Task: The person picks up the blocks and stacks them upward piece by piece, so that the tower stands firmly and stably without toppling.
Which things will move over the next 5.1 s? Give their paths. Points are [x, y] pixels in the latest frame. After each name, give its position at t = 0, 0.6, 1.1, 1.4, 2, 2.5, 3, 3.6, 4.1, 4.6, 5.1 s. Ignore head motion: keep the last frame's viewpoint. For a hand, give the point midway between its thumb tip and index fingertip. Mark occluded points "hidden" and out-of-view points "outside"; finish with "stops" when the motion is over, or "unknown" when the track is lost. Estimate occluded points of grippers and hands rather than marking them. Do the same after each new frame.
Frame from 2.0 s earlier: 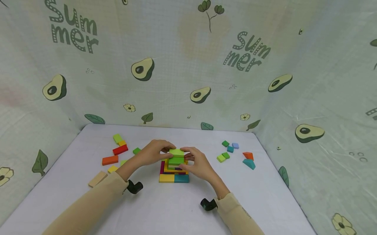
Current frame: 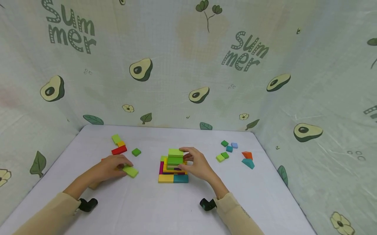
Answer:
lime green rectangular block: [130, 171] [147, 158] [171, 157] [175, 159] stops
red rectangular block: [119, 150] [119, 150] [119, 150] [119, 150] [119, 150] [119, 150] [119, 150] [121, 149] [125, 150] [144, 143] [169, 148]
left hand: [127, 173] [144, 162] [169, 160] [172, 162] [173, 162] [161, 152] [125, 148] [116, 154] [122, 153] [142, 146] [167, 150]

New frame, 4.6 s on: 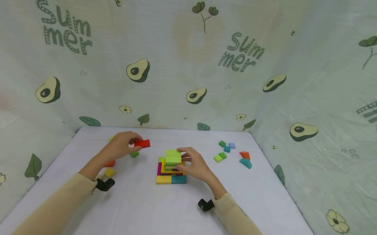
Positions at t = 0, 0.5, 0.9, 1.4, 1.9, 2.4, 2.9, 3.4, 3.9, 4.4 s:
red rectangular block: [142, 144] [166, 149] [173, 150] stops
lime green rectangular block: [111, 138] [111, 138] [111, 138] [111, 138] [111, 138] [111, 138] [111, 138] [111, 144] [111, 144] [134, 142]
left hand: [140, 147] [165, 151] [172, 153] [174, 154] [173, 153] [136, 140] [114, 145] [109, 148] [109, 146] [134, 145]

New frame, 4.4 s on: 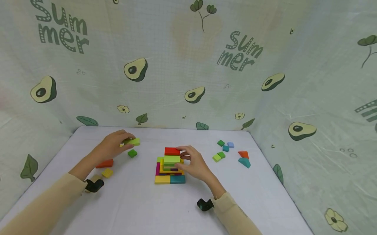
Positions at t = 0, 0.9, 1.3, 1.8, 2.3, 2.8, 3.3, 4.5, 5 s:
lime green rectangular block: [132, 142] [170, 156] stops
yellow-orange square block: [117, 147] [117, 147] [117, 147] [117, 147] [117, 147] [117, 147] [117, 147] [135, 143] [166, 146]
left hand: [132, 145] [172, 159] [174, 161] [173, 162] [142, 150] [114, 154] [117, 150] [135, 146] [167, 149]

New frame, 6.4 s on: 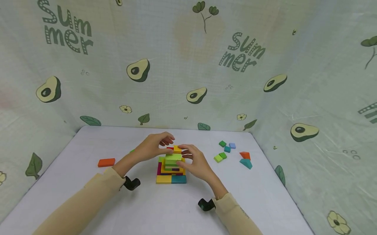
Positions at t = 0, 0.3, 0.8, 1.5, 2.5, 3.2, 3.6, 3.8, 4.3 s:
green square block: [132, 151] [132, 151] [132, 151] [137, 155] [169, 148] stops
left hand: [173, 148] [154, 144] [136, 153] [138, 156] [170, 149] stops

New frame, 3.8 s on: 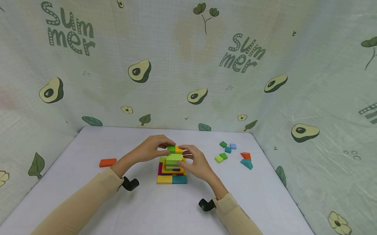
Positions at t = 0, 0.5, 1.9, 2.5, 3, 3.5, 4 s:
yellow square block: [111, 171] [111, 171] [111, 171] [111, 171] [110, 171] [141, 155] [167, 154]
left hand: [172, 151] [171, 150] [170, 152] [120, 164] [111, 175] [141, 158] [167, 157]

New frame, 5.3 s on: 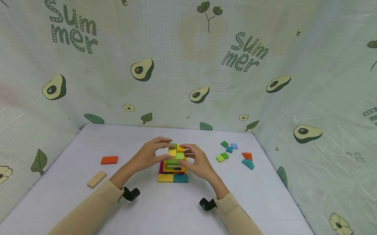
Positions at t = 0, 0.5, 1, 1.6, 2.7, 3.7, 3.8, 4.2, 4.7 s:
lime green square block: [220, 158] [220, 158] [220, 158] [220, 158] [220, 158] [216, 164] [213, 161] [190, 154] [181, 155]
right hand: [179, 155] [179, 155] [179, 155] [179, 156] [204, 154] [217, 165] [213, 163] [189, 157] [181, 160]

